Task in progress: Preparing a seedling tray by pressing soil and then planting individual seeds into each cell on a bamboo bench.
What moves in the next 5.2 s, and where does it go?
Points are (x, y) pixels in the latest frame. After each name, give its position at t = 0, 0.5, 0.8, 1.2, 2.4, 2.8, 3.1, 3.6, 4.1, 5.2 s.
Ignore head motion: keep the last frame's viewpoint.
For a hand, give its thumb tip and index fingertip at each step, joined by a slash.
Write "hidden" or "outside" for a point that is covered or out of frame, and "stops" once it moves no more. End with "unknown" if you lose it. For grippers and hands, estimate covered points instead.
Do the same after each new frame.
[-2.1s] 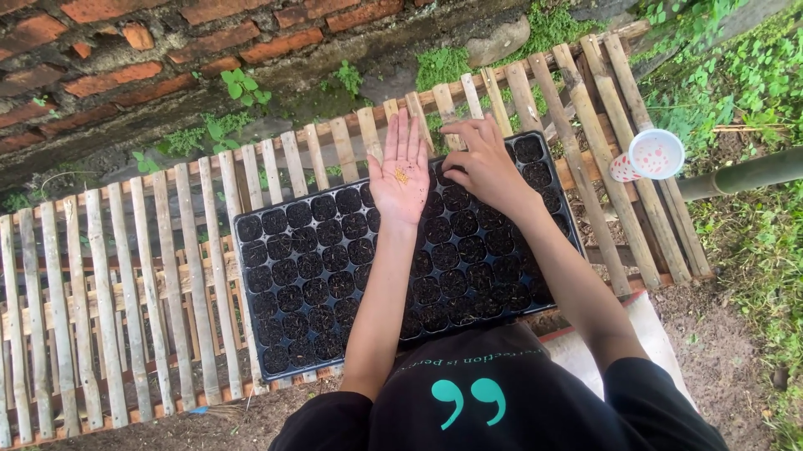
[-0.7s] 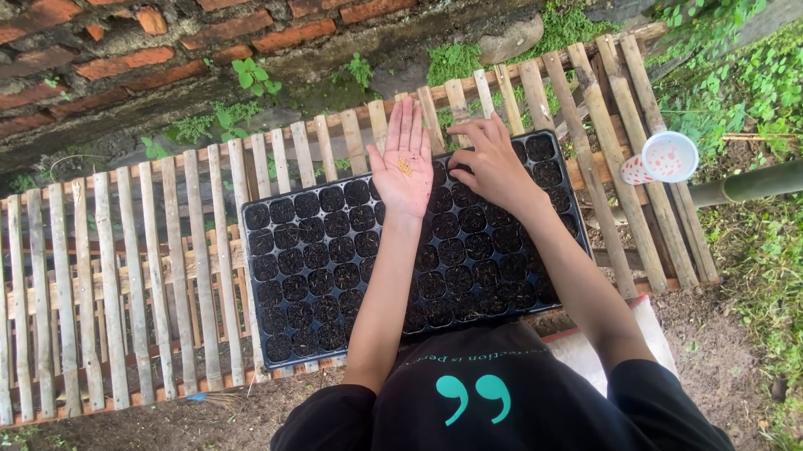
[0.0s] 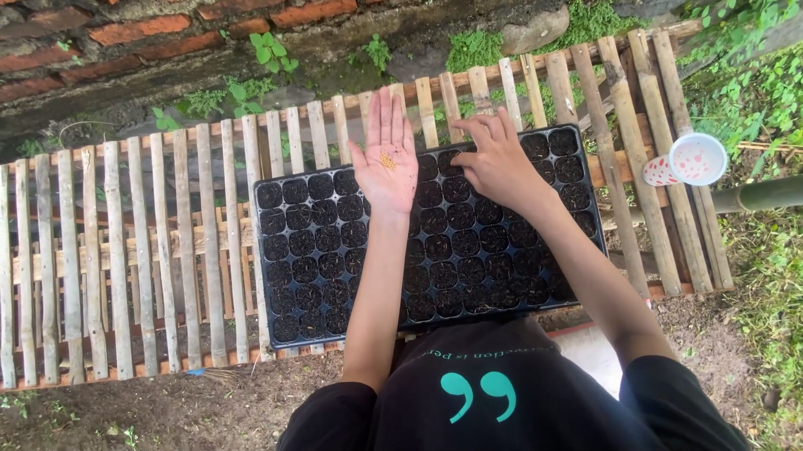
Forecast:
small pile of yellow seeds: (386, 162) (388, 163) (392, 164) (394, 165) (412, 168) (415, 170) stops
left hand: (344, 141)/(374, 97) (345, 143)/(377, 98) (351, 141)/(383, 100) (356, 142)/(388, 100) (372, 142)/(418, 107) (375, 143)/(422, 107) (377, 145)/(424, 109) (377, 146)/(423, 110) (377, 147)/(421, 111) (386, 145)/(427, 114)
right hand: (465, 165)/(458, 167) (463, 169)/(456, 168) (475, 153)/(462, 157) (463, 167)/(455, 168) (421, 170)/(423, 167) (426, 170)/(425, 168) (428, 169)/(424, 168) (426, 175)/(424, 169) (427, 172)/(425, 169) (429, 167)/(428, 165)

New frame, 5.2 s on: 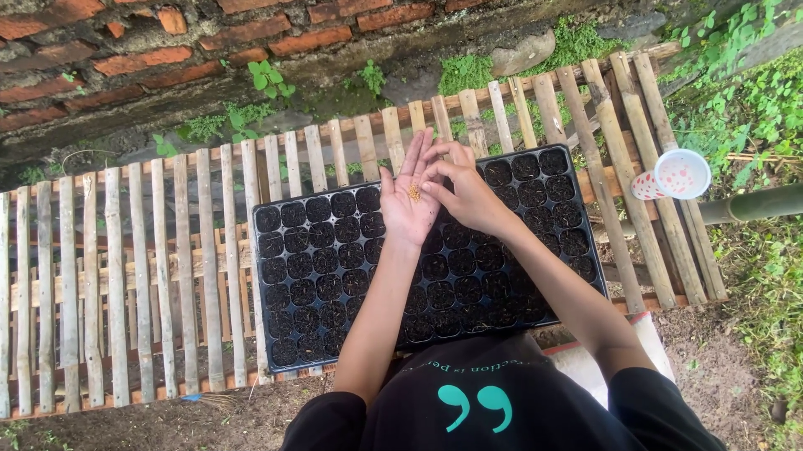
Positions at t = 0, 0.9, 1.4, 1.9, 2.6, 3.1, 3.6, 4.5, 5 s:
small pile of yellow seeds: (413, 193) (395, 190) (395, 190) (395, 190) (398, 191) (394, 189) (388, 189) (370, 189) (371, 192)
left hand: (381, 167)/(420, 137) (359, 166)/(392, 129) (359, 166)/(394, 129) (359, 167)/(394, 130) (363, 167)/(398, 131) (359, 166)/(392, 129) (352, 168)/(383, 129) (328, 170)/(356, 124) (332, 171)/(361, 129)
right hand: (423, 188)/(422, 186) (447, 179)/(449, 176) (452, 176)/(451, 175) (450, 190)/(453, 179) (447, 182)/(452, 178) (438, 184)/(446, 180) (442, 182)/(447, 177) (425, 195)/(426, 191) (424, 197)/(424, 191)

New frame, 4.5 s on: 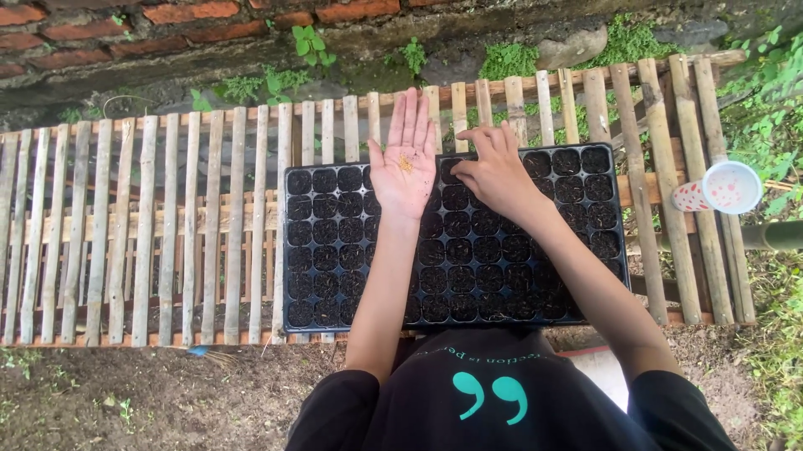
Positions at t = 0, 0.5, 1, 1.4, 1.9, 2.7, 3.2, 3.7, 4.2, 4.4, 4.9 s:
small pile of yellow seeds: (405, 164) (406, 168) (406, 167) (405, 169) (417, 170) (423, 173) (425, 174) (425, 173) (427, 173) (428, 173) (404, 168)
left hand: (366, 139)/(401, 95) (369, 141)/(405, 102) (371, 141)/(406, 103) (370, 141)/(406, 103) (382, 145)/(418, 107) (388, 144)/(431, 111) (388, 143)/(432, 110) (392, 143)/(434, 112) (395, 144)/(435, 113) (396, 143)/(437, 113) (370, 145)/(405, 107)
right hand: (458, 178)/(459, 174) (457, 179)/(458, 173) (458, 179)/(458, 174) (459, 178)/(459, 173) (440, 162)/(436, 155) (432, 173)/(435, 168) (436, 173)/(435, 168) (431, 177)/(435, 171) (438, 168)/(437, 165) (438, 169)/(437, 165) (453, 162)/(454, 160)

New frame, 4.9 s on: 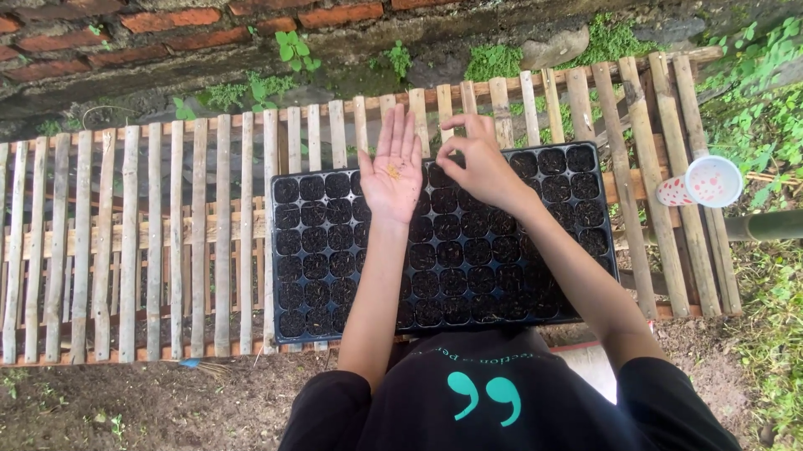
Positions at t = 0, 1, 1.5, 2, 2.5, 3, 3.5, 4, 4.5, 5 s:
small pile of yellow seeds: (391, 172) (391, 172) (391, 171) (392, 170) (391, 172) (390, 174) (361, 172) (351, 179) (361, 179) (377, 180)
right hand: (440, 165)/(442, 163) (454, 190)/(450, 166) (439, 204)/(436, 176) (441, 199)/(439, 171) (438, 204)/(435, 176) (442, 200)/(443, 173) (420, 186)/(416, 178) (418, 183)/(415, 180) (416, 181)/(416, 178) (386, 187)/(385, 180)

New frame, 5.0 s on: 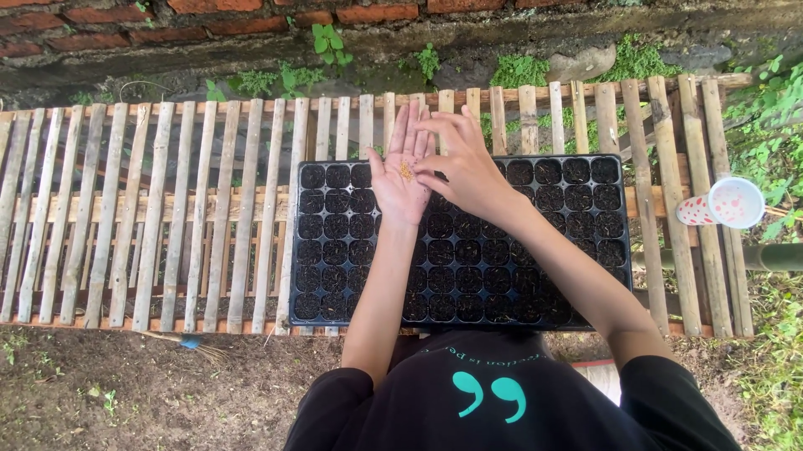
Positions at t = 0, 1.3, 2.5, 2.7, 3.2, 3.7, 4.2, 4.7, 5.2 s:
small pile of yellow seeds: (405, 172) (409, 173) (392, 171) (395, 172) (393, 170) (392, 171) (387, 170) (381, 167) (347, 176)
left hand: (362, 149)/(403, 108) (369, 148)/(408, 112) (354, 153)/(387, 111) (355, 151)/(388, 110) (355, 153)/(387, 110) (354, 153)/(386, 111) (347, 153)/(377, 110) (339, 148)/(367, 105) (305, 155)/(337, 113)
right hand: (416, 178)/(416, 171) (427, 163)/(424, 159) (449, 178)/(445, 167) (440, 182)/(437, 166) (446, 177)/(446, 169) (434, 179)/(438, 176) (437, 178)/(438, 174) (438, 176)/(439, 170) (421, 171)/(414, 174)

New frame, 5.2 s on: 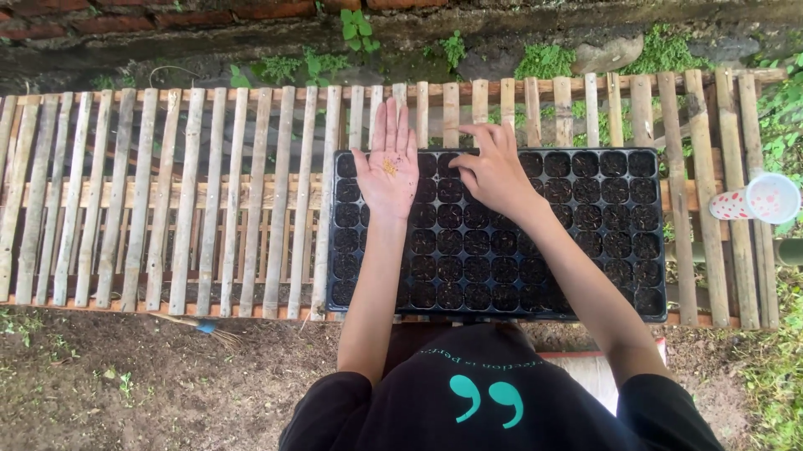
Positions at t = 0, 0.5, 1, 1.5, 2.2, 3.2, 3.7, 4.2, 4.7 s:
small pile of yellow seeds: (389, 168) (382, 173) (384, 175) (387, 174) (405, 175) stops
left hand: (348, 146)/(382, 105) (344, 148)/(379, 112) (347, 149)/(383, 114) (349, 147)/(388, 111) (367, 148)/(413, 113) (373, 147)/(415, 116) (374, 148)/(414, 118) (382, 155)/(419, 127) (373, 148)/(414, 116)
right hand: (461, 164)/(455, 167) (456, 173)/(451, 171) (457, 167)/(451, 168) (455, 158)/(448, 156) (409, 183)/(411, 173) (414, 177)/(411, 174) (417, 172)/(414, 167) (422, 166)/(417, 165) (418, 176)/(413, 170)

